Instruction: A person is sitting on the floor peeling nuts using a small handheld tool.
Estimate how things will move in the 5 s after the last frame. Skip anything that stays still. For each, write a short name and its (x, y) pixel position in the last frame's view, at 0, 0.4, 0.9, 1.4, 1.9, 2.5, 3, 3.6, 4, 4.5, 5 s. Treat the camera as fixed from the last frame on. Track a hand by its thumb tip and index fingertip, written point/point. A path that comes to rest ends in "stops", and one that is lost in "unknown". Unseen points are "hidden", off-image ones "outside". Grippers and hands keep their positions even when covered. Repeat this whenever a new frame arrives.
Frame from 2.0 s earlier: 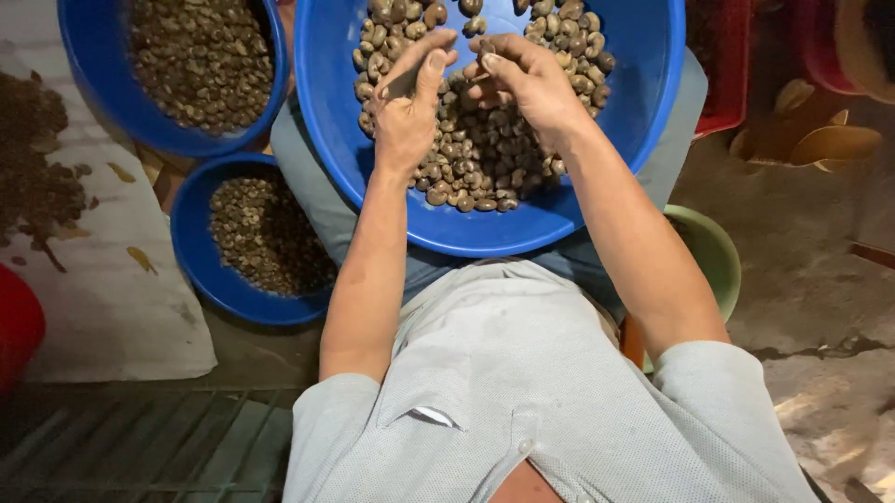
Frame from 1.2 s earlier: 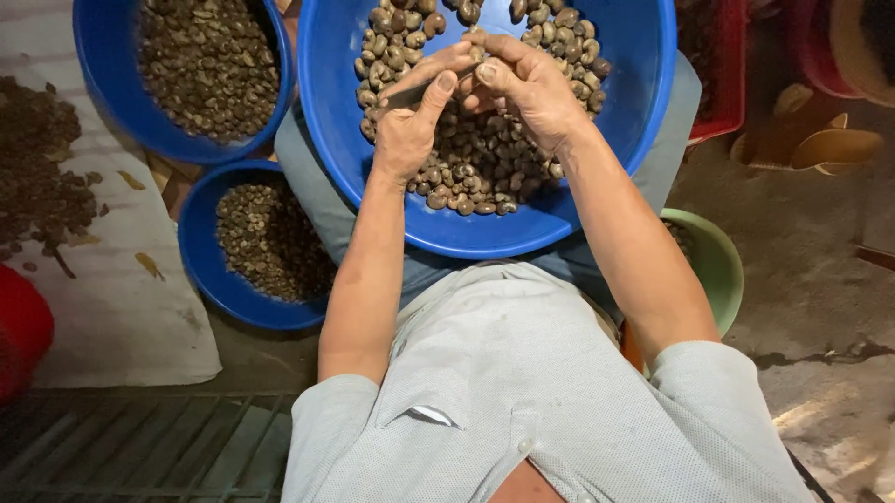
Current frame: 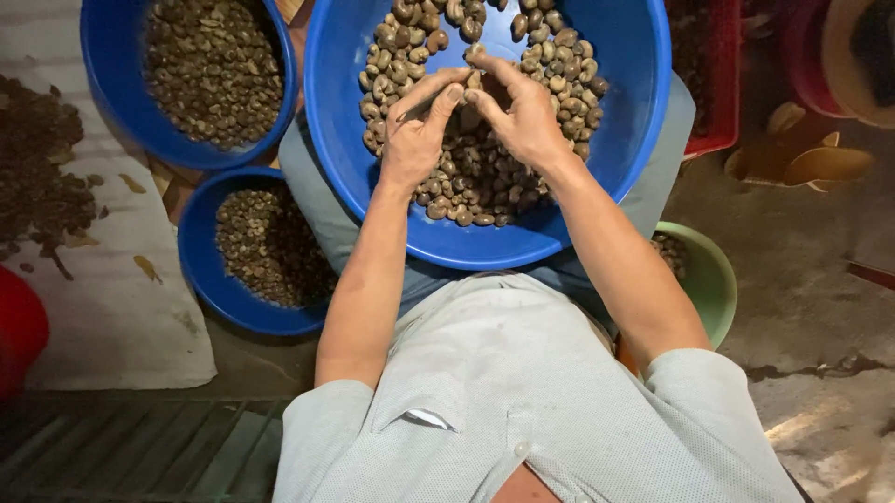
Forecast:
small dark knife: (422, 108) (421, 106) (410, 104) (435, 104) (441, 107) (422, 92) (407, 99) stops
brown cashew nut: (474, 81) (479, 78) (491, 65) hidden hidden hidden hidden hidden hidden hidden hidden
brown cashew nut: hidden hidden hidden hidden hidden hidden (464, 71) (462, 78) (463, 72) (468, 52) (473, 56)
left hand: (460, 95)/(465, 77) (462, 92)/(467, 74) (448, 87)/(453, 66) (459, 94)/(460, 78) (462, 101)/(467, 92) (436, 80)/(432, 64) (438, 84)/(453, 71) (440, 83)/(451, 68) (441, 85)/(450, 66) (444, 91)/(454, 71) (441, 90)/(449, 66)
right hand: (473, 98)/(475, 57) (483, 83)/(468, 61) (501, 75)/(485, 51) (730, 174)/(733, 163) (717, 227)/(735, 220) (483, 108)/(463, 82) (468, 89)/(464, 54) (461, 99)/(460, 57) (468, 86)/(466, 49) (480, 73)/(469, 38) (484, 71)/(473, 47)

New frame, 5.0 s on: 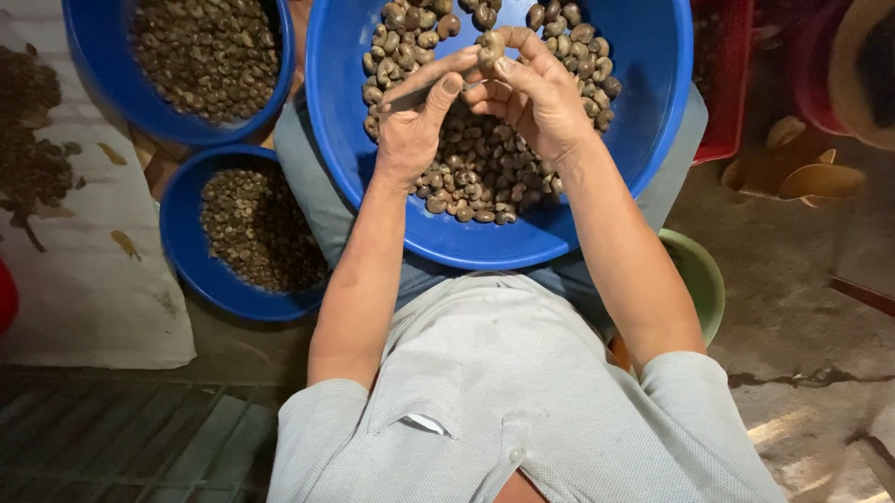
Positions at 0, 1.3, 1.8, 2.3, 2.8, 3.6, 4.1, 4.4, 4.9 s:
small dark knife: (420, 95) (420, 95) (420, 95) (424, 91) (420, 92) (413, 87) (422, 86) (413, 82) (390, 81)
brown cashew nut: (491, 49) (483, 56) (472, 58) (478, 61) (482, 57) (631, 46) hidden hidden hidden
left hand: (457, 84)/(466, 59) (458, 82)/(469, 58) (451, 63)/(467, 34) (451, 70)/(465, 45) (460, 78)/(467, 57) (441, 72)/(447, 59) (449, 77)/(449, 60) (436, 69)/(434, 48) (412, 62)/(408, 34)
right hand: (502, 66)/(491, 40) (497, 63)/(475, 55) (490, 54)/(467, 66) (491, 53)/(471, 52) (497, 54)/(477, 62) (628, 54)/(634, 30) (679, 244)/(668, 251) (722, 212)/(744, 202) (467, 77)/(458, 44)

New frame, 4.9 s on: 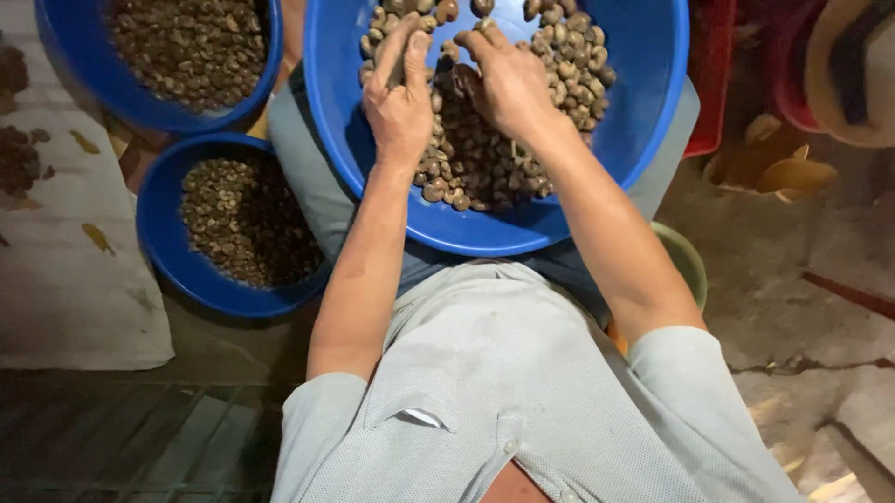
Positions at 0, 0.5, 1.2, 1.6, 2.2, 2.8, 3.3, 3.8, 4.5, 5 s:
small dark knife: (399, 67) (402, 65) (406, 64) (427, 75) (441, 82) (431, 63) (430, 78) stops
brown cashew nut: hidden hidden hidden (479, 40) (502, 37) (495, 42) (499, 49) (495, 57) stops
left hand: (422, 48)/(418, 20) (425, 45)/(422, 23) (433, 44)/(429, 26) (464, 53)/(466, 27) (483, 72)/(496, 52) (463, 56)/(475, 32) (472, 68)/(487, 53) (470, 65)/(481, 48) (469, 60)/(480, 43) (478, 66)/(486, 49)
right hand: (472, 68)/(465, 34) (459, 46)/(470, 33) (455, 62)/(453, 41) (492, 42)/(485, 19) (510, 52)/(496, 23) (506, 61)/(494, 23) (500, 74)/(501, 26) (496, 82)/(496, 36) (491, 81)/(503, 48) (492, 76)/(487, 38)

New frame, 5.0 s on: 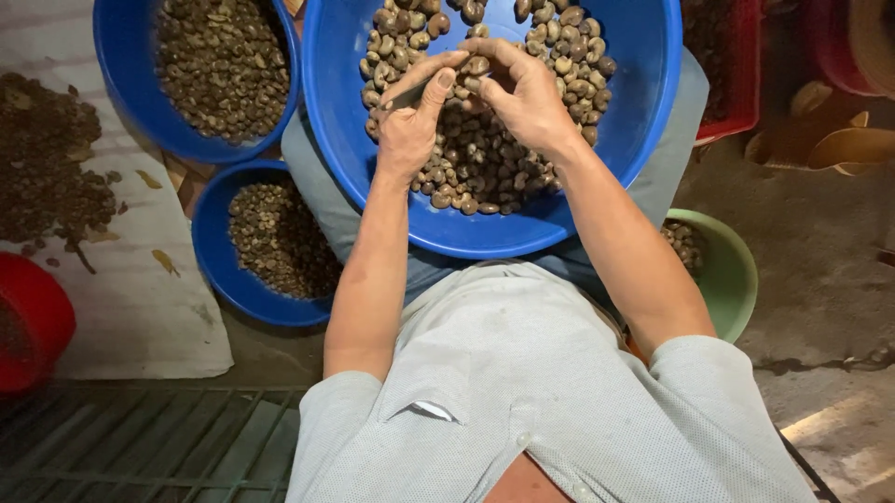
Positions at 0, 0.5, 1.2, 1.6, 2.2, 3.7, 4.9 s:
small dark knife: (413, 95) (412, 94) (413, 95) (395, 83) (406, 87) (387, 73) (401, 94)
brown cashew nut: (477, 66) (475, 59) (475, 64) (532, 33) hidden hidden hidden
left hand: (452, 77)/(461, 59) (450, 78)/(457, 57) (455, 81)/(467, 66) (426, 66)/(430, 47) (425, 71)/(424, 55) (402, 68)/(389, 38) (437, 81)/(449, 61)
right hand: (474, 83)/(464, 48) (475, 76)/(469, 45) (473, 83)/(472, 48) (526, 56)/(532, 16) (675, 221)/(677, 227) (426, 54)/(414, 24) (467, 80)/(461, 57)

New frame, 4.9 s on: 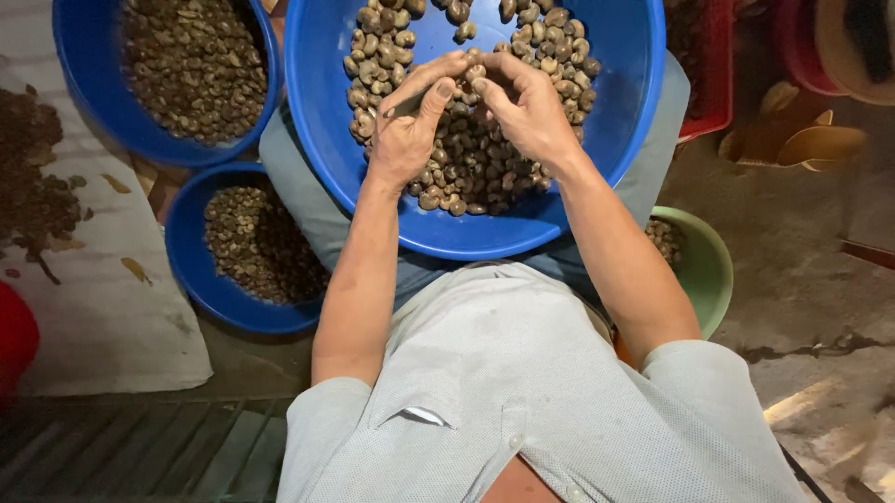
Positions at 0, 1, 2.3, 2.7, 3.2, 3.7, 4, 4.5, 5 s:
small dark knife: (414, 102) (415, 106) (410, 103) (418, 111) (415, 107) (409, 100) (415, 102) (444, 103) (363, 102)
left hand: (453, 89)/(464, 69) (452, 94)/(460, 68) (447, 90)/(457, 62) (462, 98)/(471, 77) (460, 99)/(468, 77) (443, 83)/(444, 59) (449, 84)/(447, 62) (460, 98)/(456, 80) (380, 77)/(364, 39)
right hand: (479, 87)/(471, 63) (475, 88)/(467, 51) (478, 84)/(488, 68) (470, 93)/(470, 56) (465, 99)/(473, 66) (618, 75)/(652, 44) (706, 171)/(714, 171) (728, 175)/(754, 165) (438, 38)/(411, 0)

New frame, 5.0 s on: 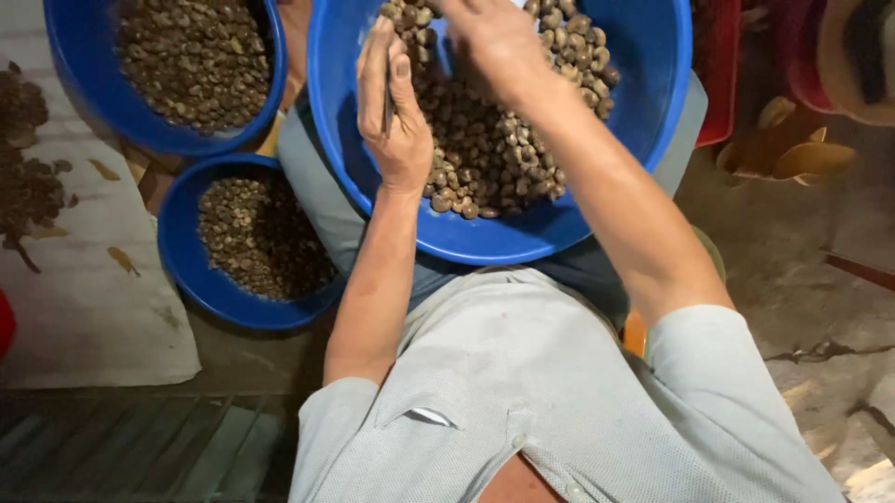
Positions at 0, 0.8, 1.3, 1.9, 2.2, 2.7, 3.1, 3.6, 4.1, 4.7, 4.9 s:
small dark knife: (387, 91) (436, 99) stops
brown cashew nut: hidden (492, 59) (501, 66) (503, 68) (508, 68) (504, 65) stops
left hand: (407, 66)/(393, 28) (472, 83)/(485, 64) (474, 84)/(489, 67) (476, 83)/(491, 71) (478, 86)/(490, 68) (477, 84)/(487, 63) (480, 85)/(487, 62) (479, 88)/(487, 64) (481, 91)/(493, 70) (482, 89)/(493, 70) (475, 85)/(484, 66)
right hand: (460, 32)/outside (505, 69)/(492, 39) (499, 86)/(494, 55) (499, 91)/(500, 58) (499, 87)/(512, 59) (500, 83)/(507, 64) (498, 82)/(494, 73) (510, 70)/(491, 51) (508, 85)/(492, 48) (507, 82)/(486, 55) (514, 80)/(487, 58)

